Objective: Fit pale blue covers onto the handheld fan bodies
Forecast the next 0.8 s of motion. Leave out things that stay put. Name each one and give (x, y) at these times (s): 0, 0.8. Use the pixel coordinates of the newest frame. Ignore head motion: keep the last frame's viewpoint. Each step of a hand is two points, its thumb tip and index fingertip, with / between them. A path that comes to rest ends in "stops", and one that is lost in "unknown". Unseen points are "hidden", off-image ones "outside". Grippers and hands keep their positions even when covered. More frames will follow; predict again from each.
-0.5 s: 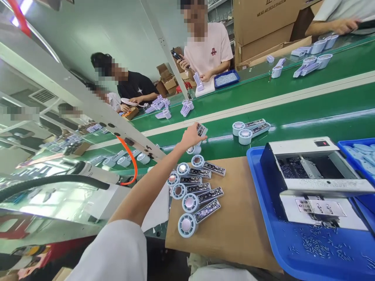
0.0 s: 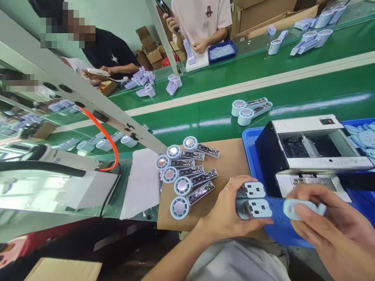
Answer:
pale blue oval cover: (299, 209) (260, 183)
left hand: (278, 233)/(256, 183) (271, 214)/(258, 192)
right hand: (291, 209)/(299, 210) (251, 181)/(267, 189)

